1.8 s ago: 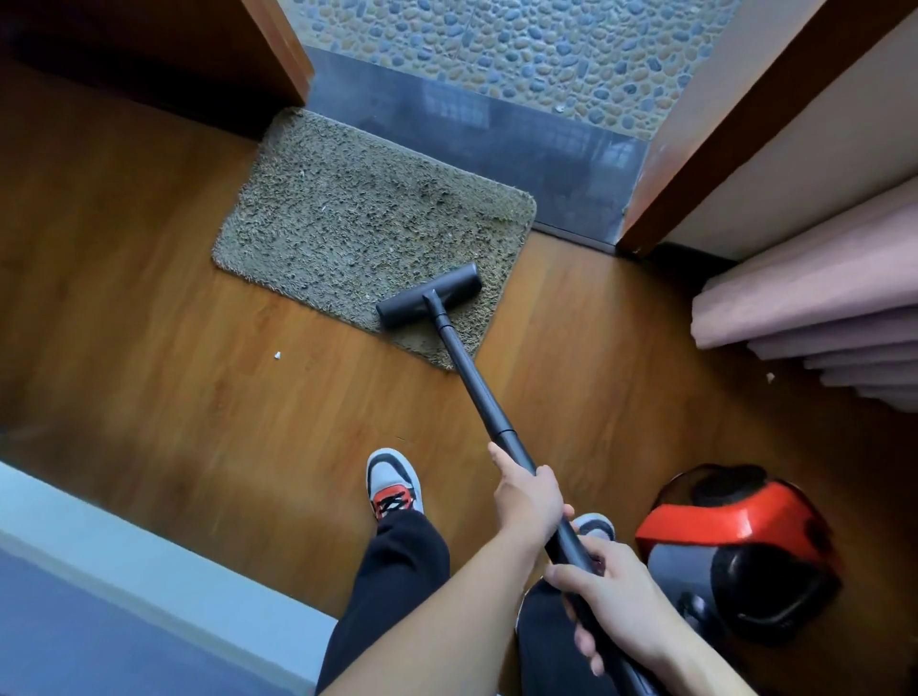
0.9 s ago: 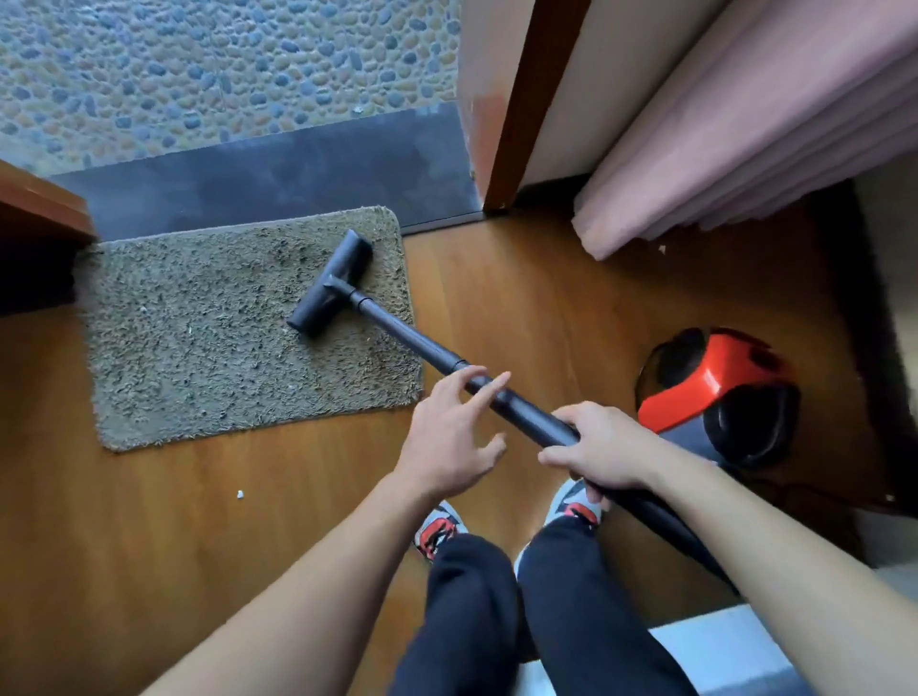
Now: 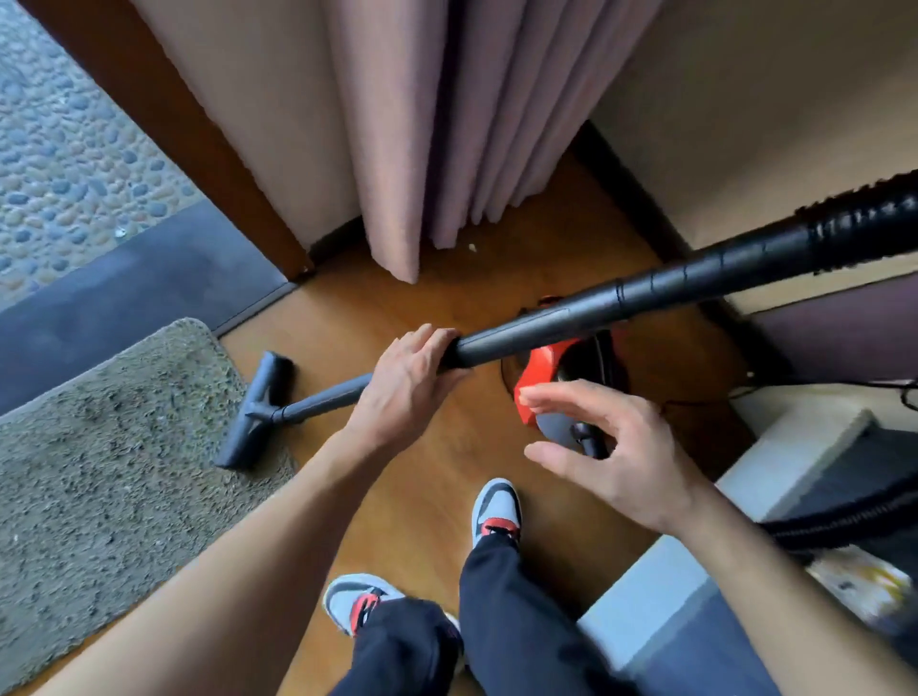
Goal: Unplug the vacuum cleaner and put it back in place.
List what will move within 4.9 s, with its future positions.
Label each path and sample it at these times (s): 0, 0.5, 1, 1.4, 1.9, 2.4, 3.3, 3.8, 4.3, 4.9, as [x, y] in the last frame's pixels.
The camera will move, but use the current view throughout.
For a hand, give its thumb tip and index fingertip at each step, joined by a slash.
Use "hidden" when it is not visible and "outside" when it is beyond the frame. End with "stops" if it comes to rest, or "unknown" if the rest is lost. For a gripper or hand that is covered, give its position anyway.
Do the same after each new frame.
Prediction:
black vacuum wand with floor nozzle and hose: [495, 342] [571, 288] [596, 250] [602, 251] [605, 247] [615, 268] [889, 229] outside outside outside
left hand: [465, 369]/[457, 336] [566, 306]/[546, 285] [603, 265]/[588, 246] [607, 262]/[600, 238] [614, 261]/[607, 237] [626, 283]/[623, 262] [865, 257]/[881, 222] outside outside outside
right hand: [532, 448]/[522, 396] [609, 365]/[618, 325] [584, 362]/[610, 335] [564, 325]/[590, 296] [557, 330]/[582, 314] [583, 313]/[605, 290] outside outside outside outside

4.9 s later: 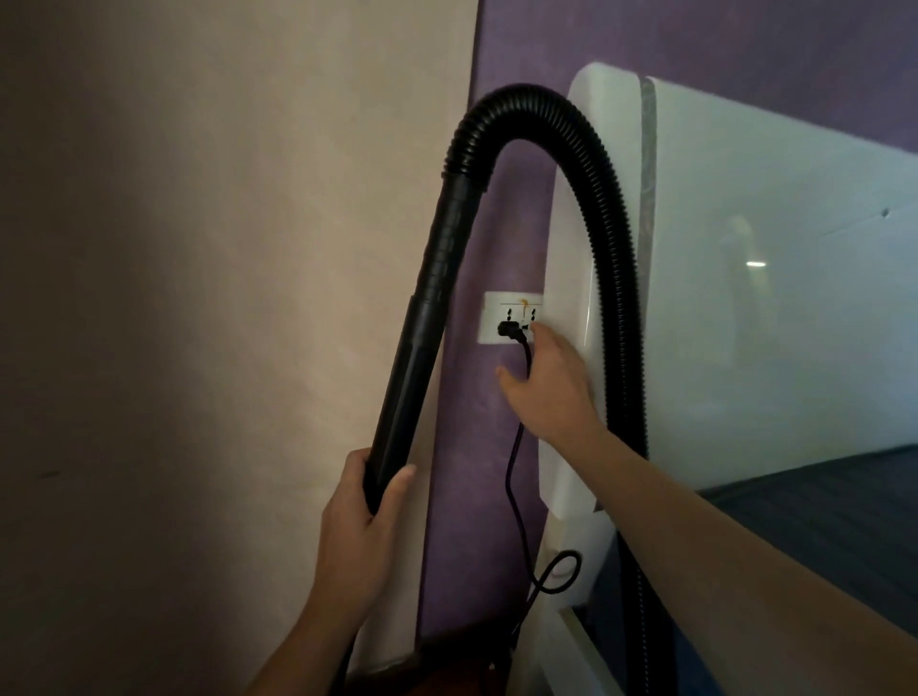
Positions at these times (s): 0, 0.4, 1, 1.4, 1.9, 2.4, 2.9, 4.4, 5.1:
black vacuum wand with floor nozzle and hose: [390, 452] [389, 456] [373, 468] [311, 489] [267, 584] [264, 670] [258, 687] hidden hidden
black power plug with cord: [511, 330] [515, 331] [531, 372] [513, 478] outside outside outside hidden hidden
left hand: [405, 466]/[398, 456] [403, 467]/[401, 455] [393, 474]/[386, 458] [330, 499]/[329, 496] [298, 587]/[286, 570] [312, 690]/[301, 658] outside/[287, 690] unknown
right hand: [501, 369]/[523, 333] [511, 340]/[522, 322] [522, 377]/[533, 364] [502, 492]/[497, 490] outside outside outside unknown

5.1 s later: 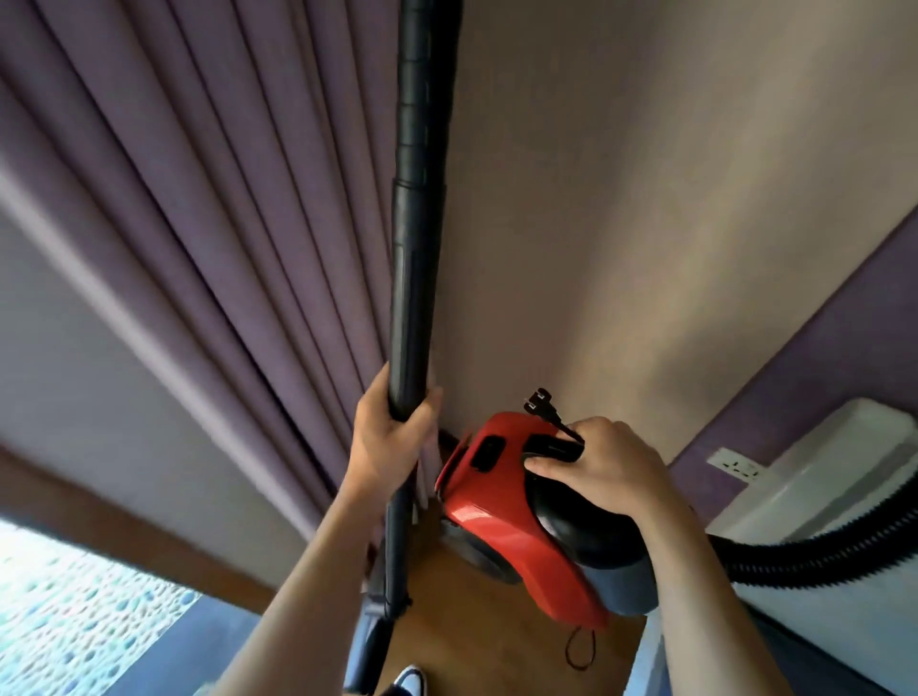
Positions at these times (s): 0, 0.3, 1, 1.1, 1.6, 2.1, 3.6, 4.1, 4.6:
red and black vacuum cleaner body: [548, 517] [549, 573] outside outside hidden hidden hidden hidden hidden
black vacuum wand with floor nozzle and hose: [407, 376] [334, 477] hidden hidden hidden hidden hidden hidden hidden
black power plug with cord: [542, 406] [490, 461] outside outside hidden hidden hidden hidden hidden
left hand: [436, 390]/[418, 401] [365, 486]/[351, 504] unknown
right hand: [525, 461]/[556, 461] [497, 517]/[526, 503] outside outside unknown

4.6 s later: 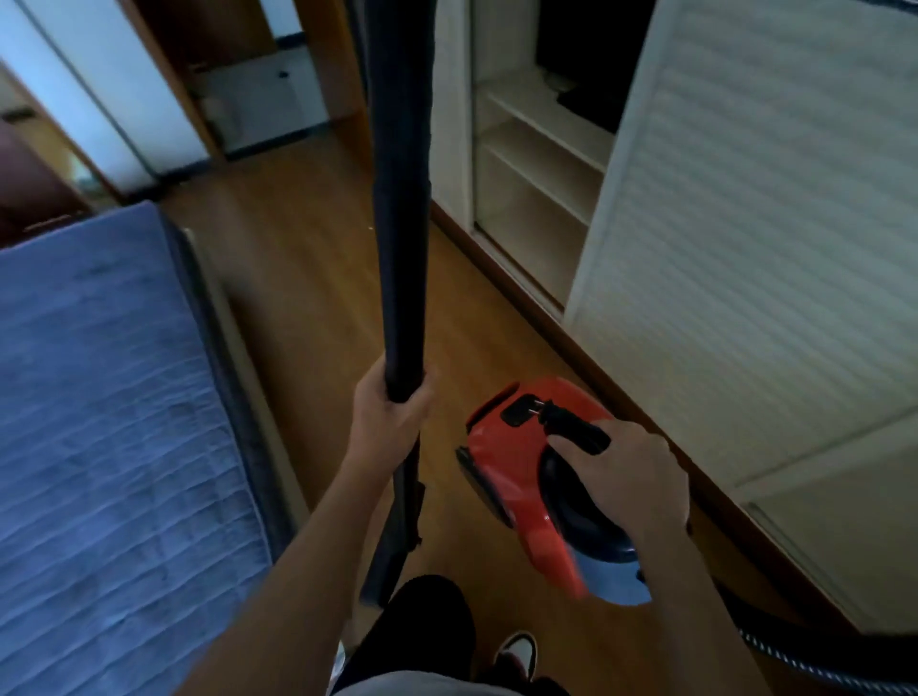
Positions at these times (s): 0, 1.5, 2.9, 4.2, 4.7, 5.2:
red and black vacuum cleaner body: [556, 488] [317, 151] [225, 58] [154, 34] [80, 34] [12, 46]
black vacuum wand with floor nozzle and hose: [404, 362] [226, 134] [158, 43] [76, 10] [6, 23] outside
black power plug with cord: [554, 415] [310, 118] [220, 35] [137, 24] [61, 28] outside
left hand: [431, 378]/[419, 391] [244, 141]/[240, 139] [167, 43]/[165, 50] [82, 3]/[85, 19] [12, 18]/[14, 26] outside
right hand: [552, 436]/[573, 459] [309, 124]/[329, 135] [219, 40]/[233, 47] [141, 25]/[158, 29] [65, 28]/[78, 32] outside/[8, 43]

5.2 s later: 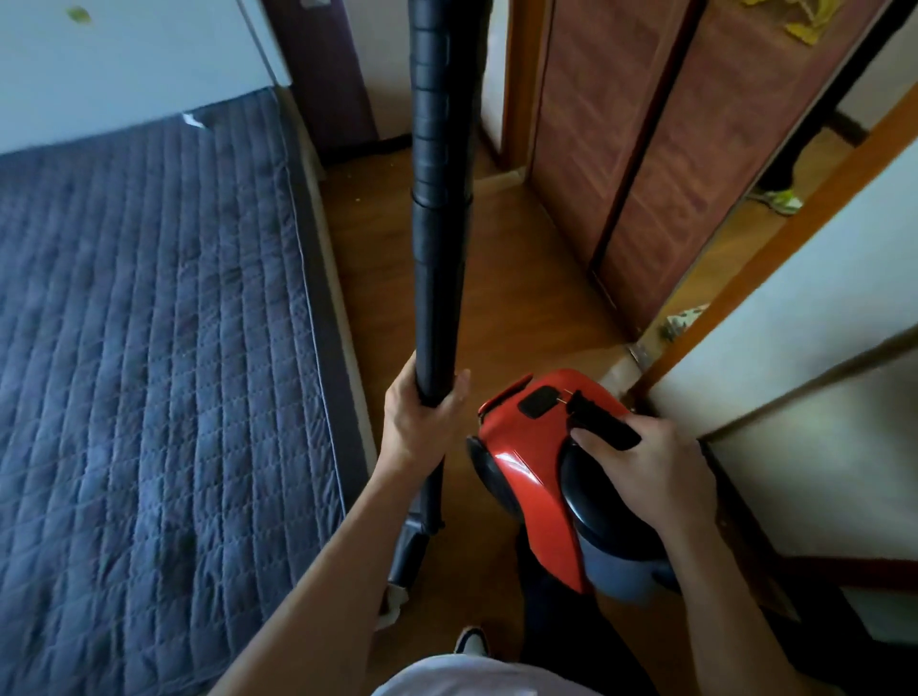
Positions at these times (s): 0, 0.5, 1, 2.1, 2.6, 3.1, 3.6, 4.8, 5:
red and black vacuum cleaner body: [567, 481] [572, 268] [539, 199] [411, 42] outside outside outside [381, 87] [384, 117]
black vacuum wand with floor nozzle and hose: [435, 366] [430, 209] [402, 152] [315, 17] outside outside outside [323, 39] [328, 58]
black power plug with cord: [581, 406] [564, 211] [530, 141] outside outside outside outside [373, 79] [380, 109]
left hand: [459, 375]/[439, 388] [449, 212]/[446, 223] [419, 158]/[417, 162] [329, 18]/[324, 29] outside outside outside [333, 37]/[329, 42] [338, 55]/[333, 56]
right hand: [571, 431]/[601, 454] [560, 237]/[589, 253] [531, 166]/[560, 183] [405, 8]/[425, 31] outside outside outside [384, 84]/[382, 85] [390, 108]/[383, 114]

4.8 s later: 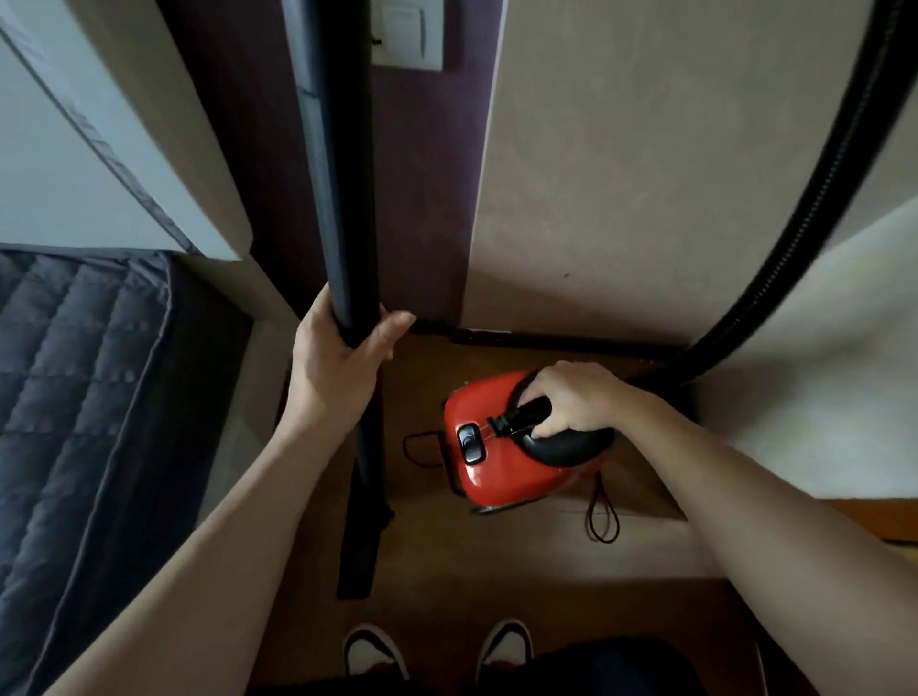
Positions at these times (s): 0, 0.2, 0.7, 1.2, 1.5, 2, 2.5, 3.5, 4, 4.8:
red and black vacuum cleaner body: [519, 438] [492, 451] [484, 450] [482, 454] [484, 455] [485, 457] [483, 475] [487, 465] stops
black vacuum wand with floor nozzle and hose: [354, 304] [368, 329] [378, 351] [397, 356] [399, 356] [386, 357] [387, 319] [436, 266] [429, 268] [490, 250]
black power plug with cord: [505, 423] [492, 445] [484, 453] [486, 451] [385, 442] stops
left hand: [402, 307]/[377, 320] [412, 323]/[389, 325] [411, 332]/[392, 343] [431, 339]/[405, 343] [433, 340]/[407, 343] [417, 338]/[396, 350] [398, 309]/[397, 312] [455, 260]/[438, 247] [444, 291]/[440, 289] [515, 273]/[488, 251]
right hand: [535, 436]/[525, 428] [522, 436]/[495, 434] [502, 428]/[484, 434] [506, 433]/[482, 404] [486, 402]/[524, 395] [485, 417]/[497, 397] [472, 441]/[482, 415] [476, 418]/[478, 410] [476, 420]/[477, 414] [486, 420]/[482, 410]

